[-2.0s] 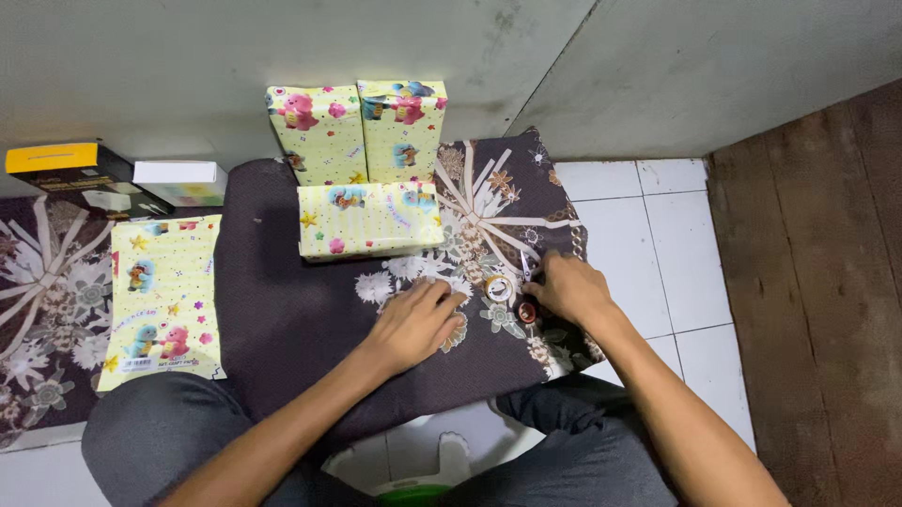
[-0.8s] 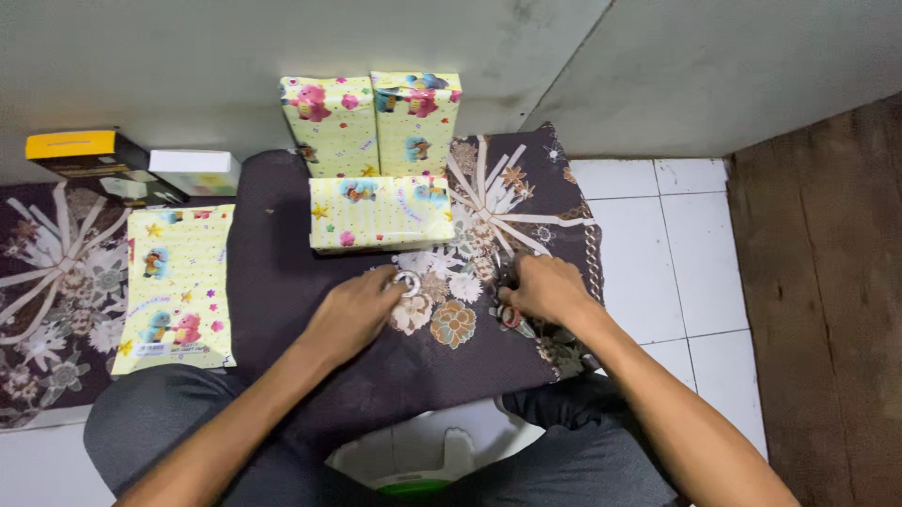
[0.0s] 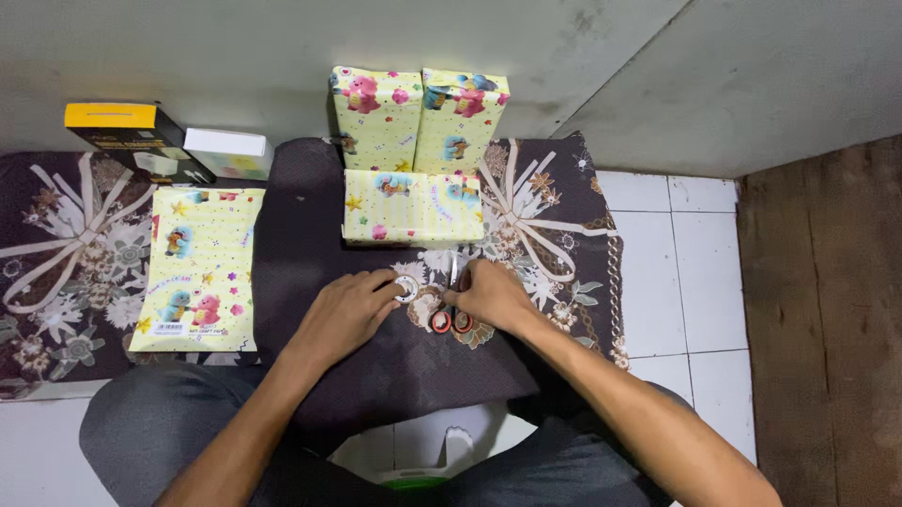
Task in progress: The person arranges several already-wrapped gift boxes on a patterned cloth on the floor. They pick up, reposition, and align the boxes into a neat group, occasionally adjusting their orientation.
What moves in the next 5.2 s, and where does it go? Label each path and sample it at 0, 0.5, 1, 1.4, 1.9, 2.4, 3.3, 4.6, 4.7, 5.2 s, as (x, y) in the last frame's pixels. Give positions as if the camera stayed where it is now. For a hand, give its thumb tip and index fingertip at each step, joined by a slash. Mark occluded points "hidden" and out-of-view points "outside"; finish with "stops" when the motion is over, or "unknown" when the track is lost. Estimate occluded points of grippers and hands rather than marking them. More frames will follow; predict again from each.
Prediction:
left hand: (397, 309)/(401, 290) (396, 312)/(400, 293) (399, 314)/(400, 295) (399, 316)/(401, 296) (392, 285)/(383, 259) (379, 242)/(364, 189) (366, 156)/(353, 109) (352, 118)/(350, 66) (345, 139)/(331, 107) (361, 244)/(341, 187)
right hand: (445, 301)/(464, 304) (435, 303)/(458, 300) (434, 302)/(456, 299) (434, 302)/(457, 300) (452, 272)/(466, 274) (459, 254)/(465, 203) (470, 176)/(477, 128) (474, 137)/(450, 72) (480, 146)/(471, 91) (464, 245)/(476, 184)

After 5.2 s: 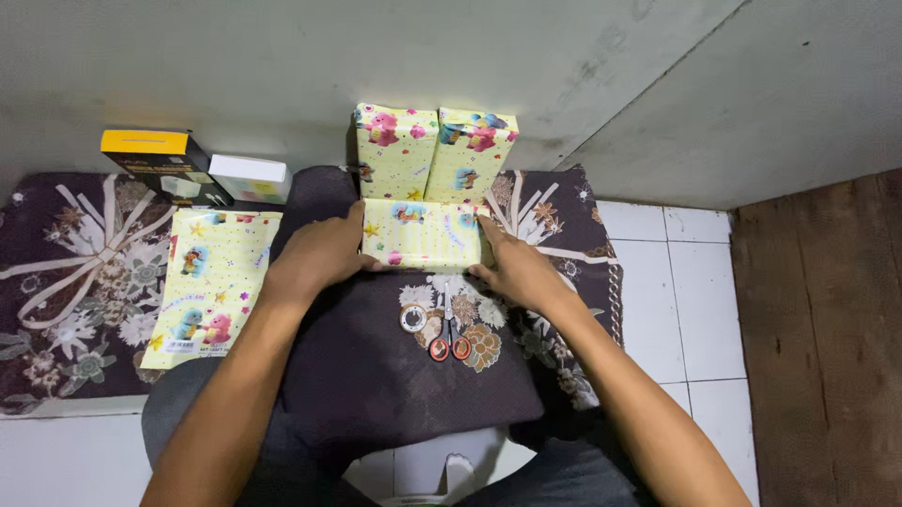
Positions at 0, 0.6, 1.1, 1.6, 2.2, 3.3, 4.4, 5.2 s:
left hand: (376, 267)/(358, 213) (375, 263)/(359, 219) (378, 265)/(359, 221) (377, 261)/(360, 211) (409, 275)/(403, 226) (383, 255)/(376, 216) (420, 271)/(413, 222) (419, 206)/(414, 175)
right hand: (473, 270)/(485, 213) (470, 269)/(482, 209) (472, 268)/(483, 212) (473, 270)/(485, 213) (426, 282)/(438, 226) (457, 250)/(479, 207) (435, 280)/(451, 224) (465, 241)/(480, 194)

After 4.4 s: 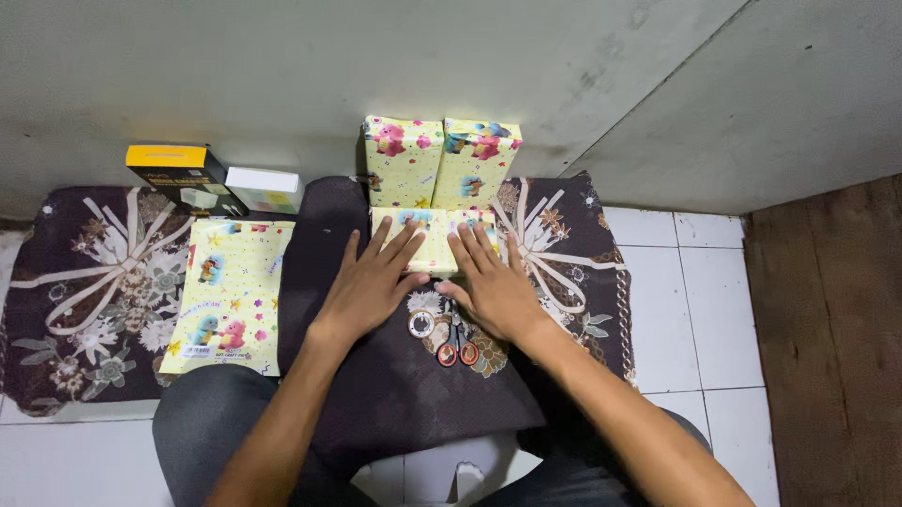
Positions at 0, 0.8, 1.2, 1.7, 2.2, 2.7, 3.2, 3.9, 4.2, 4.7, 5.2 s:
left hand: (425, 279)/(418, 230) (422, 216)/(417, 185) (424, 179)/(423, 133) (419, 192)/(415, 139) (417, 193)/(414, 140) (414, 195)/(410, 137) (413, 195)/(411, 136) (415, 198)/(411, 137) (421, 199)/(420, 139) stops
right hand: (440, 288)/(455, 232) (468, 249)/(484, 203) (483, 187)/(507, 128) (494, 199)/(507, 139) (489, 192)/(501, 133) (494, 190)/(500, 130) (495, 192)/(501, 132) (497, 178)/(509, 119) (498, 176)/(496, 125) (496, 181)/(497, 135) (490, 181)/(500, 134)

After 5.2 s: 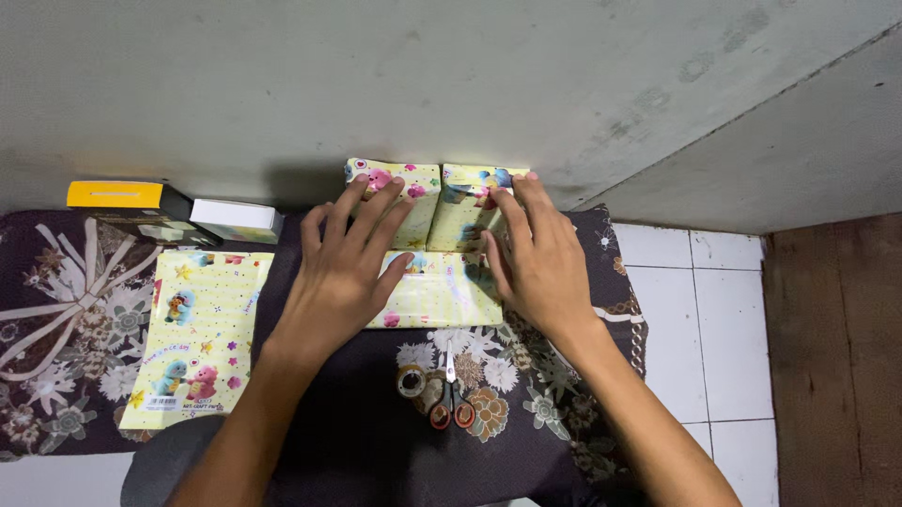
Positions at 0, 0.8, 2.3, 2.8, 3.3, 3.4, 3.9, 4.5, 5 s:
left hand: (406, 260)/(405, 199) (404, 261)/(405, 200) (377, 252)/(354, 224) (379, 262)/(353, 228) (387, 297)/(352, 255) (387, 297)/(353, 254) (385, 296)/(351, 251) (385, 293)/(352, 247) (372, 271)/(346, 226)
right hand: (489, 236)/(502, 188) (489, 238)/(501, 189) (496, 265)/(516, 216) (495, 270)/(521, 221) (463, 305)/(499, 254) (465, 308)/(497, 257) (467, 307)/(497, 258) (465, 307)/(495, 258) (493, 276)/(521, 232)

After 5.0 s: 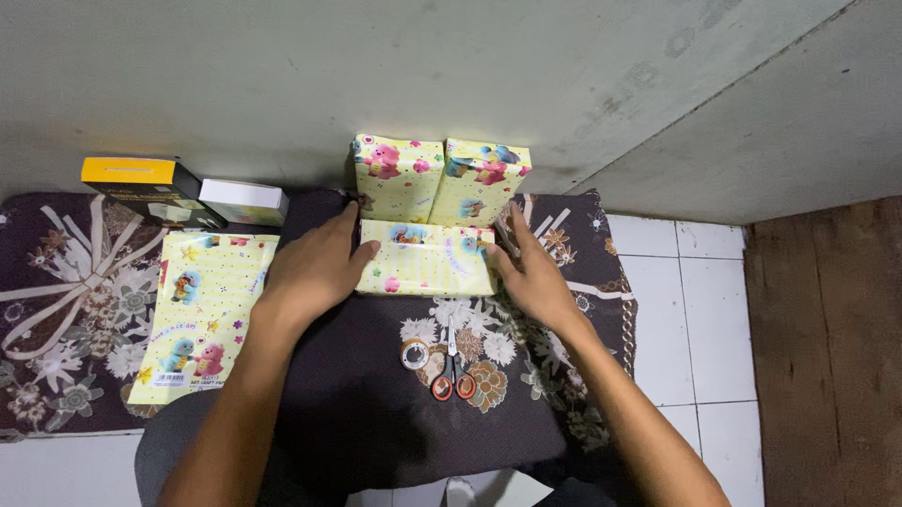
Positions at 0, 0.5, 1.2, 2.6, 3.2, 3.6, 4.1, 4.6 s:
left hand: (375, 243)/(349, 202) (378, 252)/(350, 203) (383, 314)/(353, 224) (387, 245)/(347, 187) (386, 247)/(343, 187) (391, 279)/(348, 230) (390, 328)/(360, 271) (394, 319)/(369, 274)
right hand: (491, 249)/(517, 209) (485, 245)/(507, 204) (464, 307)/(501, 224) (492, 235)/(511, 193) (490, 243)/(514, 193) (475, 282)/(504, 224) (473, 332)/(489, 277) (471, 323)/(490, 273)

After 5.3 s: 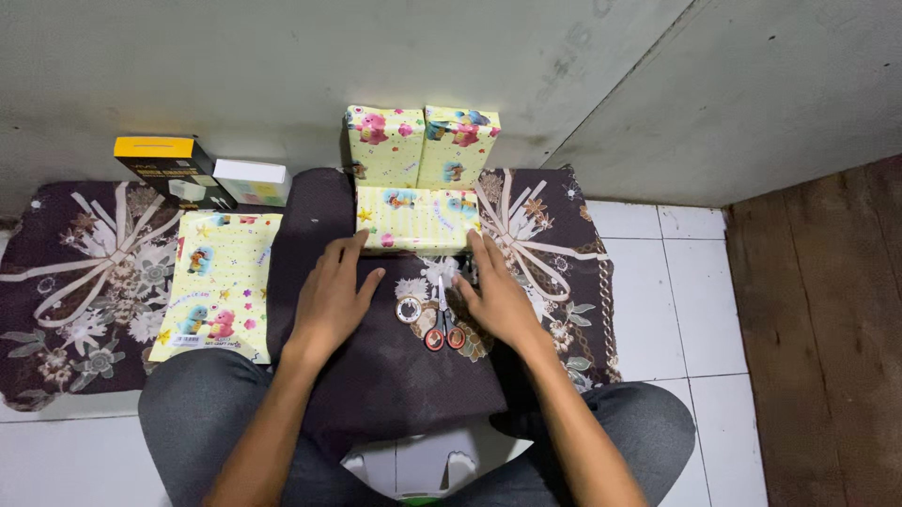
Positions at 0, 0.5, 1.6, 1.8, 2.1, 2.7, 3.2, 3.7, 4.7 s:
small tape roll: (409, 310) (409, 307) (404, 294) stops
left hand: (379, 273)/(358, 235) (410, 327)/(403, 287) (405, 311)/(396, 282) (408, 310)/(398, 282) (408, 309)/(400, 281) (405, 304)/(394, 272) (405, 259)/(399, 223) (401, 272)/(388, 218) (402, 271)/(385, 216)
right hand: (456, 280)/(476, 232) (435, 339)/(456, 292) (434, 305)/(455, 302) (433, 305)/(455, 299) (434, 305)/(454, 296) (436, 301)/(456, 292) (438, 269)/(448, 235) (458, 266)/(473, 223) (438, 272)/(457, 223)

